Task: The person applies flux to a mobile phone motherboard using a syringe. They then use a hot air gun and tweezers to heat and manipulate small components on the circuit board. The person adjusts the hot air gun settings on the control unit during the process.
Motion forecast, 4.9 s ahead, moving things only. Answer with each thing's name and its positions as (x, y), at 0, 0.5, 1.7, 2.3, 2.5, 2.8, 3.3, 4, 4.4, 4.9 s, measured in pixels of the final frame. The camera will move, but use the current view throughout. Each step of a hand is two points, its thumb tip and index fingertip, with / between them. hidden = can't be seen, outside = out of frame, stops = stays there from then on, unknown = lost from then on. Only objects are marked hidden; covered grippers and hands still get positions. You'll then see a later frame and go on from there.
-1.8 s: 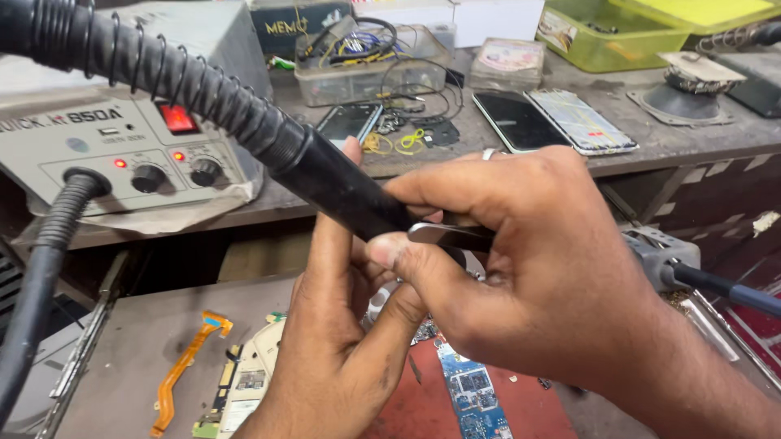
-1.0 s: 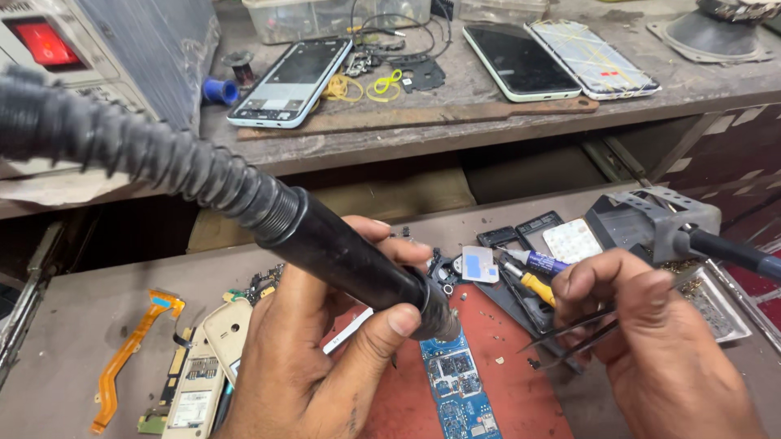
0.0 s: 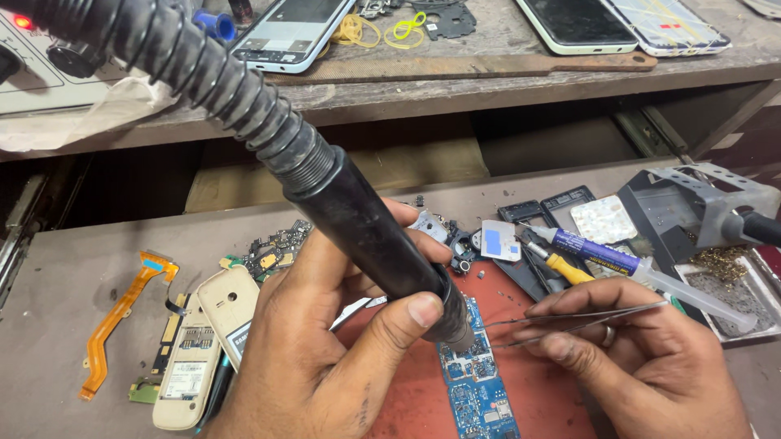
black hot air gun: (370, 232) (361, 228) (335, 227) (332, 220) (332, 222) (329, 222) (326, 220) (321, 216) (338, 226) (345, 228)
metal tweezers: (578, 321) (580, 329) (578, 331) (574, 332) (581, 330) (582, 333) (584, 337) (583, 344) (583, 338) (585, 336)
left hand: (424, 299)/(406, 216) (420, 299)/(397, 214) (394, 290)/(377, 221) (398, 276)/(382, 223) (399, 278)/(378, 220) (398, 277)/(379, 223) (397, 279)/(375, 221) (397, 275)/(376, 220) (406, 284)/(389, 235) (408, 291)/(389, 230)
right hand: (561, 340)/(559, 307) (557, 350)/(560, 314) (570, 341)/(571, 319) (570, 341)/(566, 321) (577, 340)/(577, 325) (575, 343)/(580, 328) (574, 345)/(579, 333) (571, 349)/(575, 338) (576, 344)/(582, 334) (578, 344)/(584, 332)

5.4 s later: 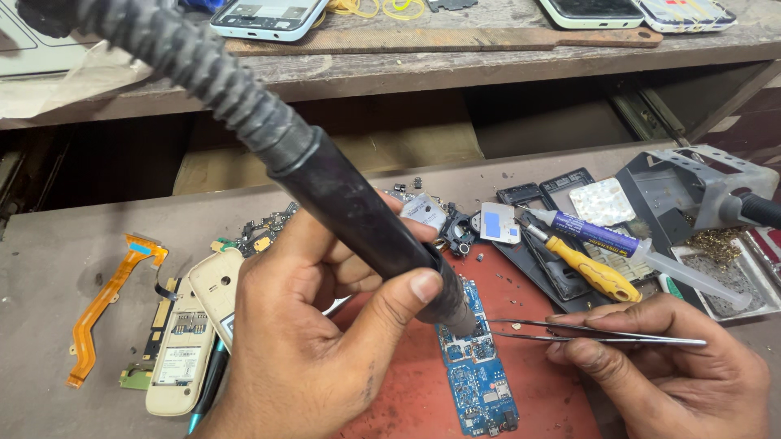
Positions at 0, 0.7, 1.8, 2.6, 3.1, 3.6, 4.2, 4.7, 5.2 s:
black hot air gun: (356, 213) (353, 215) (363, 220) (356, 213) (360, 216) (364, 220) (360, 222) (369, 226) (365, 220)

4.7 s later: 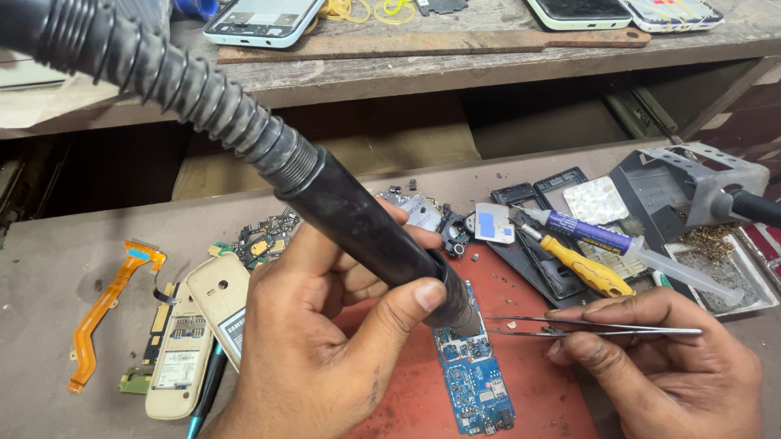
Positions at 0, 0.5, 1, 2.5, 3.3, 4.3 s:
black hot air gun: (360, 228) (355, 222) (345, 220) (357, 223) stops

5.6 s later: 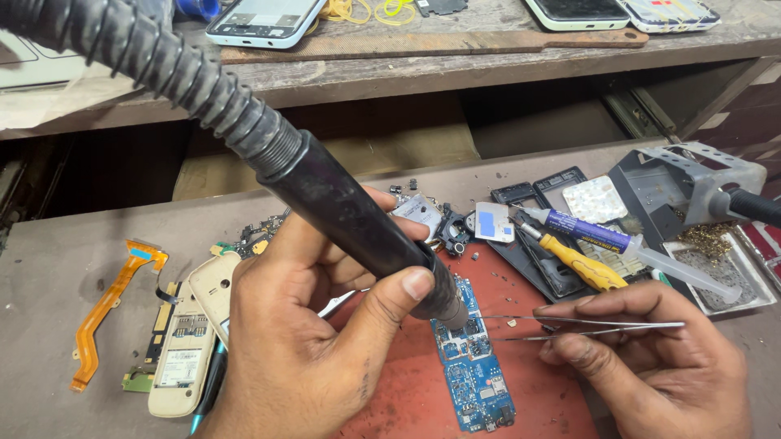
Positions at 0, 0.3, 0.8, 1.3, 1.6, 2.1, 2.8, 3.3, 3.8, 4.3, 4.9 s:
metal tweezers: (582, 327) (577, 314) (566, 297) (562, 299) (563, 301) (563, 300) (563, 300) (565, 301) (564, 301) (566, 301) (567, 309)
right hand: (577, 337)/(587, 317) (573, 327)/(601, 279) (560, 310)/(593, 272) (555, 314)/(587, 281) (556, 315)/(588, 282) (555, 314)/(587, 283) (555, 315)/(586, 282) (555, 314)/(587, 285) (555, 316)/(587, 286) (558, 316)/(591, 286) (555, 319)/(590, 296)

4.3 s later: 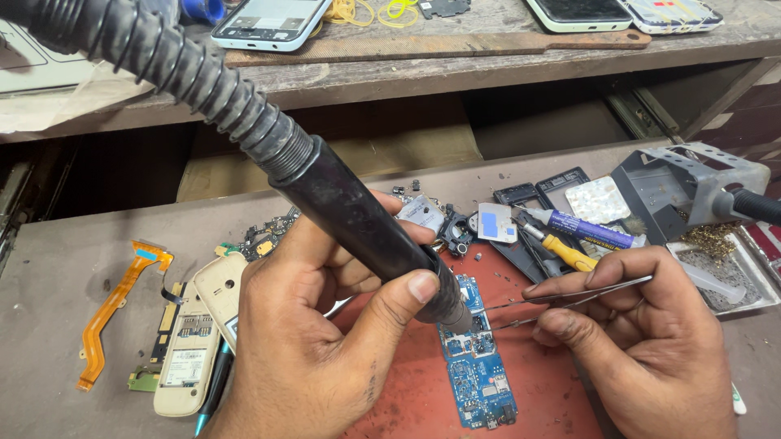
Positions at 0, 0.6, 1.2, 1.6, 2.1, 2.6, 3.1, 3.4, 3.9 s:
black hot air gun: (355, 218) (354, 218) (353, 217) (341, 212) (348, 215) (349, 219) stops

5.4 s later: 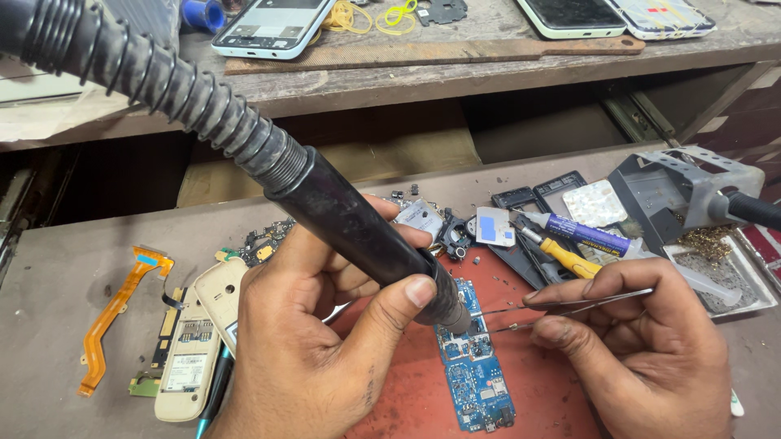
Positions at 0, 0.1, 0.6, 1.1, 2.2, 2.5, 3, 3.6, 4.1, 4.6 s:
black hot air gun: (350, 227) (351, 227) (347, 240) (225, 337) outside outside outside hidden hidden hidden
metal tweezers: (569, 307) (569, 307) (589, 307) (578, 305) (301, 164) hidden hidden hidden hidden hidden
left hand: (418, 284)/(391, 214) (418, 284)/(392, 214) (412, 285)/(383, 217) (332, 332)/(265, 278) (21, 298)/outside outside unknown
right hand: (556, 319)/(592, 294) (558, 317)/(595, 292) (581, 316)/(617, 293) (568, 306)/(615, 281) (254, 169)/(259, 167) (151, 195)/(125, 162) (153, 202)/(155, 191) (63, 132)/(73, 117) outside outside

